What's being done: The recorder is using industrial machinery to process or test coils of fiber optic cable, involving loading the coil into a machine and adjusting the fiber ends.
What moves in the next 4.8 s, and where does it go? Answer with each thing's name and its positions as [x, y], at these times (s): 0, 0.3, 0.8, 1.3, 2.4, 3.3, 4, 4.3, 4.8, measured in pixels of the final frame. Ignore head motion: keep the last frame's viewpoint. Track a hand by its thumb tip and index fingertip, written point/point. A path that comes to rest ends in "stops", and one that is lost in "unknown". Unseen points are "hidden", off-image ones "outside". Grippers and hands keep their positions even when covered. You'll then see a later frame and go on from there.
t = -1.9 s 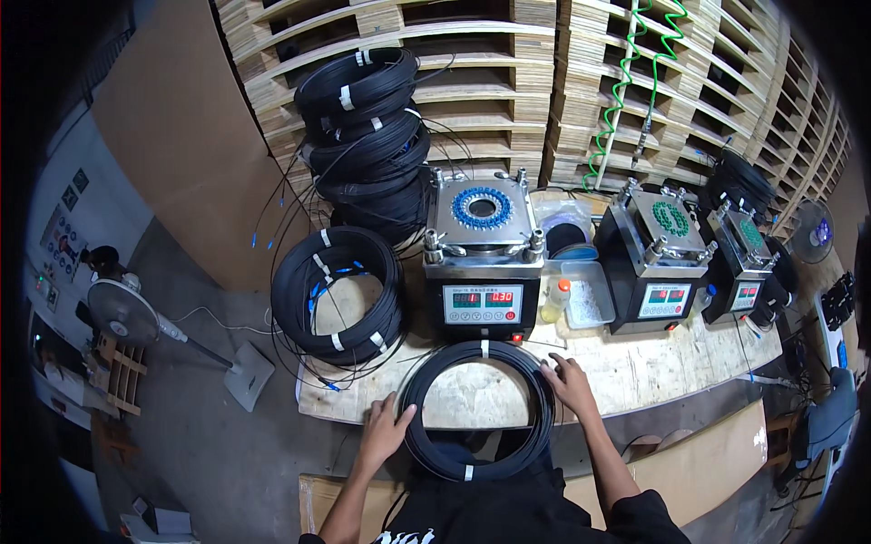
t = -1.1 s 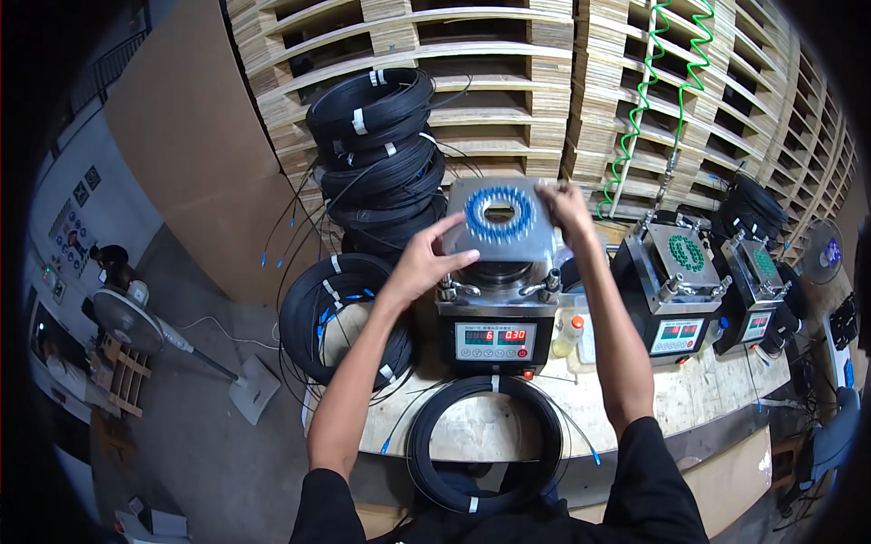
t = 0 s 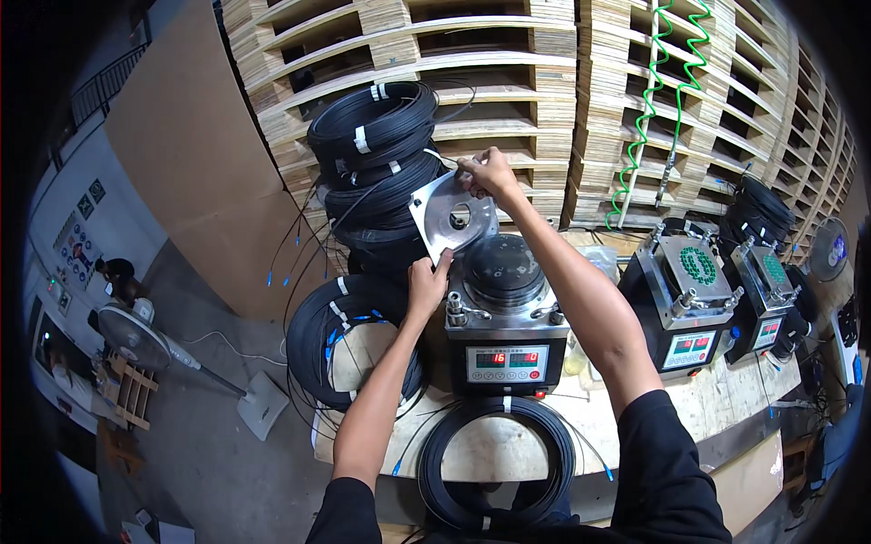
square metal fixture plate with blue ring: [456, 218] [462, 215] [424, 218] [430, 221] [462, 217] [466, 216] [460, 215] stops
metal spray gun on green hose: [663, 185] [663, 185] [665, 192] [660, 192] [542, 291] [532, 249] [563, 269] [599, 280] [625, 340]
left hand: [452, 251]/[438, 277] [461, 253]/[452, 268] [427, 255]/[412, 276] [436, 257]/[423, 272] [463, 258]/[456, 267] [464, 257]/[456, 265] [462, 256]/[453, 269] [459, 257]/[448, 272] [514, 289]/[509, 269]
right hand: [457, 158]/[472, 165] [475, 164]/[484, 162] [658, 185]/[661, 184] [644, 197]/[656, 191] [546, 276]/[556, 249] [547, 213]/[562, 194] [569, 245]/[570, 239] [595, 252]/[597, 241] [619, 316]/[621, 303]

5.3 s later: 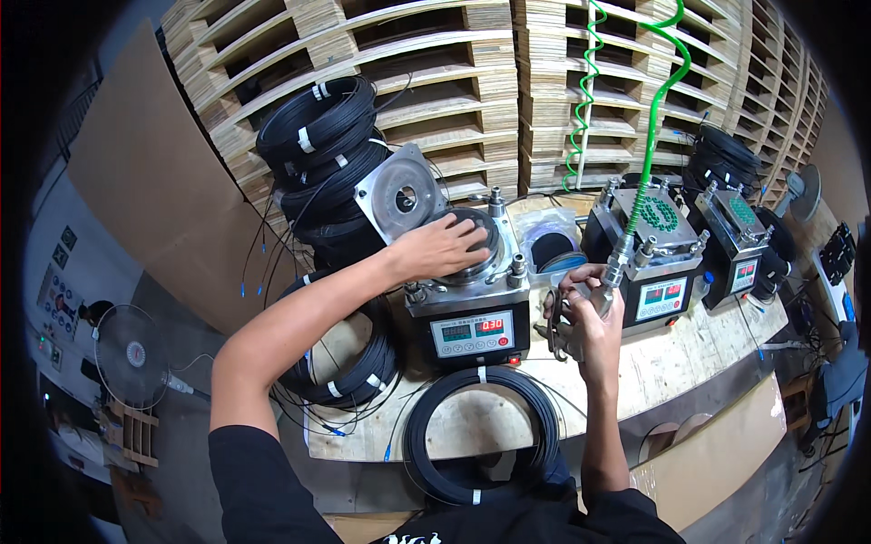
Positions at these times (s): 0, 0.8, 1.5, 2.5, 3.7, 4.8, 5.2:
square metal fixture plate with blue ring: [403, 196] [403, 196] [403, 196] [403, 196] [403, 196] [384, 202] [385, 202]
metal spray gun on green hose: [587, 305] [500, 215] [516, 227] [516, 233] [599, 232] [626, 147] [620, 164]
round black polishing pad: [464, 237] [429, 201] [425, 199] [424, 201] [461, 234] [454, 237] [454, 237]
left hand: [465, 260]/[480, 249] [420, 229]/[417, 199] [416, 221]/[408, 199] [414, 217]/[409, 195] [446, 260]/[459, 238] [391, 245]/[388, 254] [396, 243]/[391, 252]
right hand: [574, 288]/[575, 277] [490, 206]/[492, 192] [517, 214]/[516, 206] [512, 223]/[512, 212] [588, 221]/[583, 205] [617, 142]/[626, 142] [618, 180]/[616, 169]

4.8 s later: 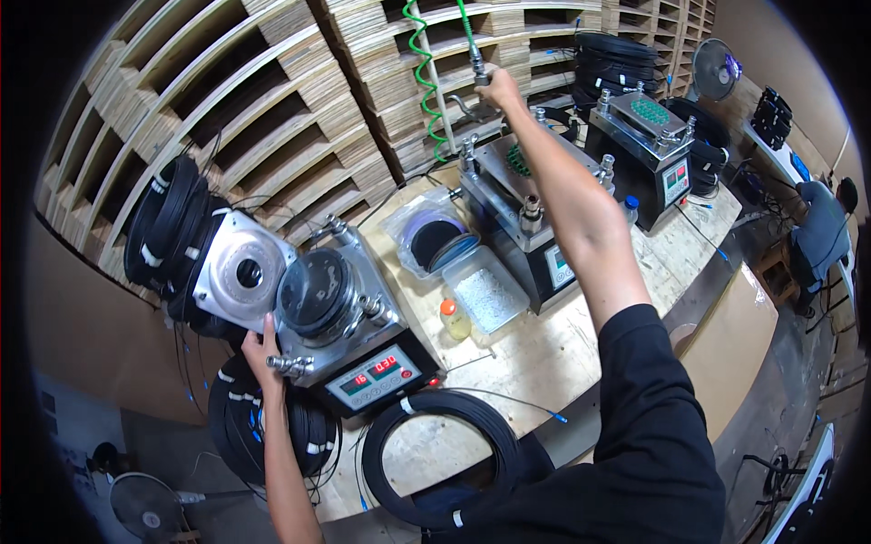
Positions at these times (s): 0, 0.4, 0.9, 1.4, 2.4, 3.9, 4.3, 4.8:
square metal fixture plate with blue ring: [246, 272] [246, 273] [247, 264] [258, 258] [258, 260] [254, 262] [252, 269] [267, 257]
metal spray gun on green hose: [483, 90] [452, 126] [409, 119] stops
small bottle with orange cap: [455, 320] [455, 320] [458, 304] [321, 272] [319, 275] [453, 308] [445, 324] [445, 324]
left hand: [269, 312]/[274, 320] [271, 310]/[275, 317] [272, 306]/[276, 318] [279, 302]/[285, 318] [280, 302]/[286, 316] [275, 303]/[280, 320] [271, 313]/[275, 313] [274, 311]/[264, 291]
right hand: [476, 88]/[487, 83] [475, 136]/[470, 124] [462, 324]/[463, 289] [363, 262]/[327, 237] [354, 259]/[327, 243] [448, 317]/[450, 273] [204, 241]/[219, 227] [264, 219]/[270, 195]

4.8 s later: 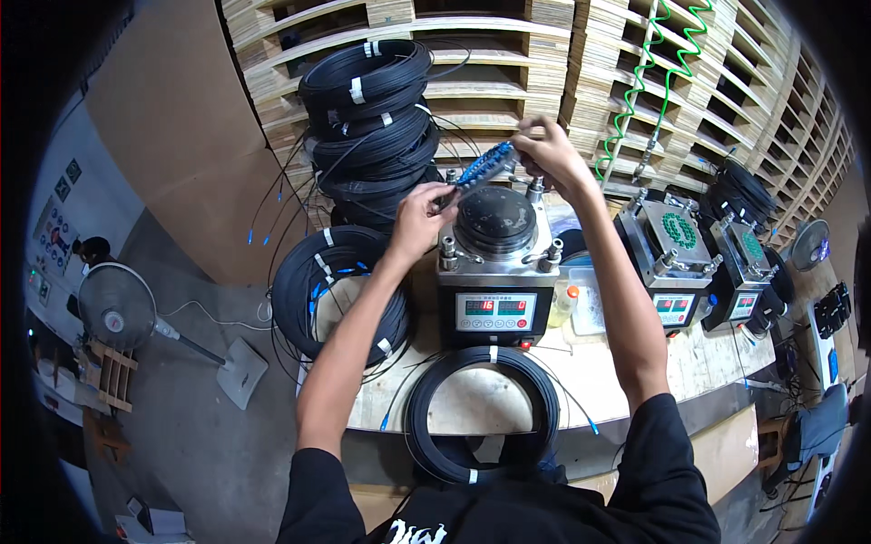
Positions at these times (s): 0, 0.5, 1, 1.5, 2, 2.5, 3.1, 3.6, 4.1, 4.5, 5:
black fiber optic cable coil: [482, 415] [482, 415] [482, 415] [482, 415] [482, 415] [483, 415] [492, 418] [489, 415] [490, 415] [493, 412] [507, 411]
square metal fixture plate with blue ring: [485, 169] [497, 203] [495, 219] stops
left hand: [457, 211]/[452, 191] [456, 203]/[444, 186] [457, 217]/[445, 204] [441, 231]/[439, 213] [404, 386]/[404, 374] [392, 409]/[397, 399] [487, 351]/[489, 345] [504, 358]/[504, 351] [509, 360]/[514, 360] [516, 363]/[518, 365] [523, 380]/[527, 382]
right hand: [509, 142]/[515, 130] [535, 203]/[538, 184] [531, 218]/[534, 205] [545, 226]/[543, 213] [564, 384]/[565, 378] [590, 403]/[590, 399] [541, 329]/[535, 326] [510, 357]/[501, 357] [506, 372]/[498, 375] [514, 381]/[508, 377] [583, 317]/[581, 313]

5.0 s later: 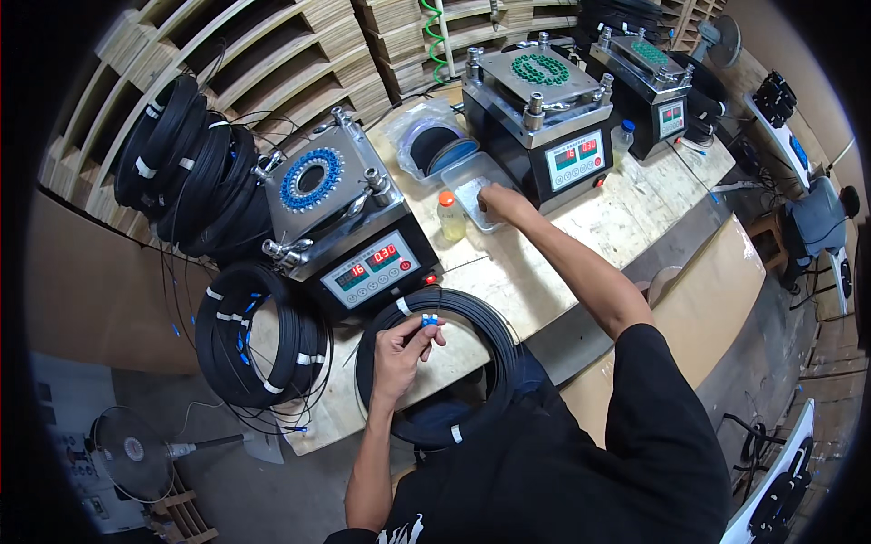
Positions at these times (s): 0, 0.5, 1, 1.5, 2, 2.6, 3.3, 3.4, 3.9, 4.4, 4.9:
black fiber optic cable coil: [437, 366] [432, 369] [416, 374] [416, 375] [418, 373] [428, 370] [421, 375] [420, 376] stops
right hand: [491, 209]/[487, 206] [487, 199]/[486, 193] [451, 291]/[446, 282] [450, 308]/[444, 299] [451, 312]/[441, 303] [501, 209]/[497, 204] [483, 206]/[478, 201] [472, 230]/[464, 226] [447, 308]/[442, 300] [449, 313]/[443, 306] [445, 320]/[435, 311]

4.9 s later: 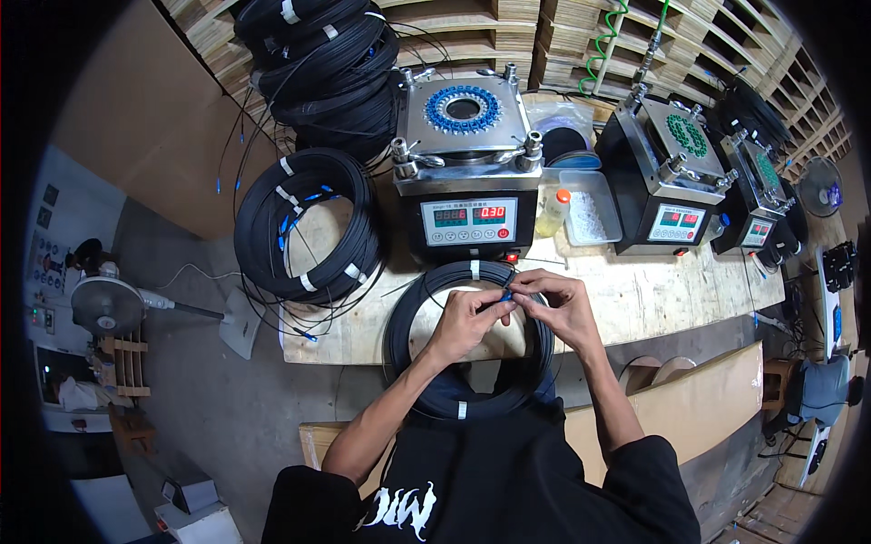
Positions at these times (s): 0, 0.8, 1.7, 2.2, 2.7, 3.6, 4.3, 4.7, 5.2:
black fiber optic cable coil: [468, 340] [471, 340] [471, 339] [472, 349] [465, 354] [453, 360] [453, 360] [425, 382] [287, 232]
left hand: [512, 304]/[508, 314] [378, 339]/[386, 320] [423, 321]/[396, 314] [408, 340]/[387, 320] [367, 314]/[386, 322] [389, 354]/[395, 342] [390, 359]/[398, 344] [367, 393]/[369, 370] [215, 214]/[227, 219]
right hand: [519, 301]/[513, 288] [571, 282]/[569, 267] [524, 278]/[539, 295] [529, 309]/[536, 288] [518, 291]/[520, 290] [541, 270]/[531, 259] [511, 279]/[504, 296] [505, 343]/[484, 282] [299, 135]/[318, 149]

